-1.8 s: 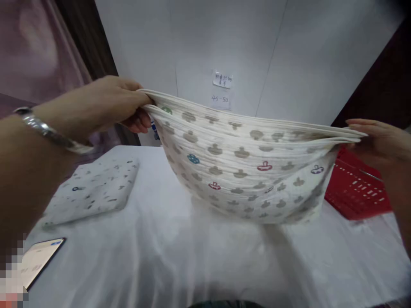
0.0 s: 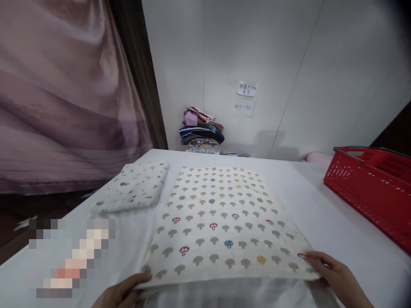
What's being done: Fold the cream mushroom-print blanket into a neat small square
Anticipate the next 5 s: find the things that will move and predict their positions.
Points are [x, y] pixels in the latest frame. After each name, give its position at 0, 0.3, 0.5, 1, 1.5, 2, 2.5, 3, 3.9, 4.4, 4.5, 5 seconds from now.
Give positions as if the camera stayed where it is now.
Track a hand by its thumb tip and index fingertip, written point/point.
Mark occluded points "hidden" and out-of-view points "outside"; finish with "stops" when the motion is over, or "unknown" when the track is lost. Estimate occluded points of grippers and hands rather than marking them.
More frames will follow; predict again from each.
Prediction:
cream mushroom-print blanket: [223, 222] [223, 225] [222, 222] [224, 212] [225, 210] [224, 209] [225, 208] [224, 206] [220, 215] stops
right hand: [306, 258]/[304, 257] [300, 253]/[299, 252] [281, 205]/[279, 207] [253, 174]/[252, 175] [252, 170]/[251, 170] [249, 172]/[248, 172] [252, 171]/[254, 171] [237, 169]/[236, 171] [238, 181]/[240, 175] [257, 197]/[259, 189] [265, 210]/[266, 200] [317, 245]/[313, 240]

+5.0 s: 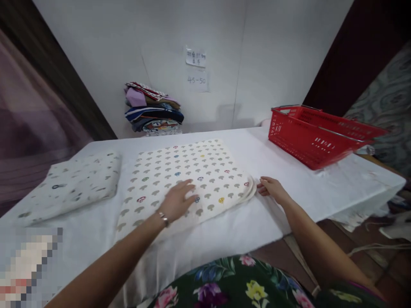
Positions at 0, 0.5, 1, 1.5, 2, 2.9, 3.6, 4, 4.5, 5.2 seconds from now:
cream mushroom-print blanket: [183, 184] [179, 187] [181, 184] [183, 184] [182, 184] [182, 184] [182, 185] [183, 185] [182, 185] [194, 181]
left hand: [195, 195]/[194, 188] [246, 186]/[245, 189] [246, 185]/[245, 192] [249, 190]/[247, 192] [246, 187]/[246, 186] [248, 189]/[251, 184] [246, 178]/[247, 175] [252, 187]/[253, 183] [253, 193]/[254, 186] [161, 232]/[169, 217]
right hand: [260, 179]/[259, 178] [255, 185]/[254, 182] [250, 185]/[251, 191] [254, 186]/[258, 191] [254, 185]/[253, 189] [254, 182]/[256, 186] [254, 183]/[257, 188] [256, 182]/[257, 185] [254, 181]/[254, 185] [256, 186]/[253, 182]

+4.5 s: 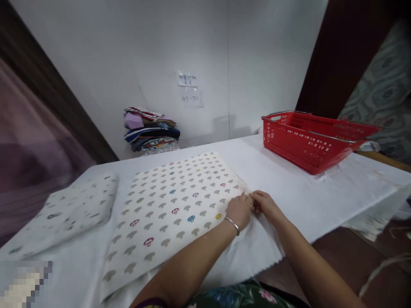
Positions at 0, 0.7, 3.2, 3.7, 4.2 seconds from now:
cream mushroom-print blanket: [175, 204] [186, 199] [183, 204] [170, 187] [156, 121]
left hand: [249, 206]/[250, 198] [152, 259]/[162, 240] unknown
right hand: [249, 193]/[250, 197] [252, 198]/[250, 194] [243, 196]/[243, 196] [234, 168]/[238, 160] [218, 84]/[217, 83]

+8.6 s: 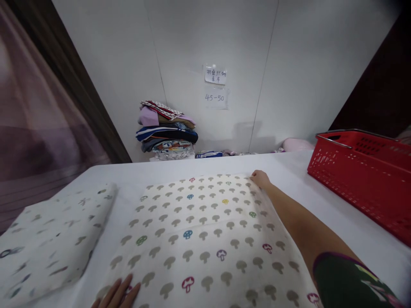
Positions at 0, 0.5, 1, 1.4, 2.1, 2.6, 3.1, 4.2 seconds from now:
right hand: [252, 178]/[252, 178] [253, 178]/[251, 176] [253, 174]/[252, 169] [252, 175]/[251, 172] [250, 172]/[249, 170] [224, 177]/[221, 177] [223, 173]/[222, 176] [216, 186]/[217, 178]

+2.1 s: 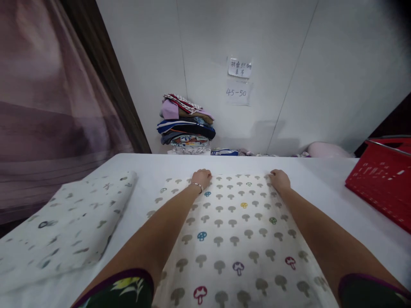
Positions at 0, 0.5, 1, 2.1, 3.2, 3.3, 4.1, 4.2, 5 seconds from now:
cream mushroom-print blanket: [223, 240] [223, 239] [222, 238] [219, 244] [219, 244] [219, 244] [206, 257] [208, 261] [204, 258]
left hand: [211, 176]/[211, 177] [212, 182]/[213, 183] [211, 175]/[210, 177] [189, 180]/[189, 176] [176, 212]/[175, 198] [172, 214]/[170, 198] outside outside outside
right hand: [271, 176]/[270, 173] [242, 178]/[239, 177] [241, 173]/[240, 176] [233, 187]/[235, 178] [277, 199]/[280, 191] [286, 202]/[289, 194] outside outside outside

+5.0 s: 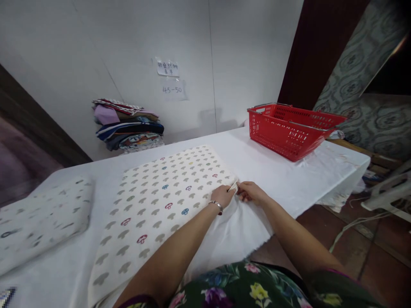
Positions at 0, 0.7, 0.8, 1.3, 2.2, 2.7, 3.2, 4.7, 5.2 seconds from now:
cream mushroom-print blanket: [167, 200] [167, 200] [167, 200] [167, 200] [168, 199] [168, 199] [168, 200] [179, 200] [178, 198]
left hand: [235, 189]/[233, 195] [236, 187]/[236, 194] [235, 187]/[235, 196] [237, 189]/[235, 191] [237, 189]/[235, 193] [229, 184]/[230, 183] [235, 196]/[238, 191] [109, 301]/[134, 267] [151, 225]/[147, 210]
right hand: [236, 182]/[237, 189] [239, 186]/[240, 192] [238, 185]/[240, 193] [238, 188]/[239, 194] [239, 188]/[241, 194] [240, 188]/[242, 194] [237, 186]/[242, 193] [247, 196]/[245, 195] [209, 198]/[203, 189]

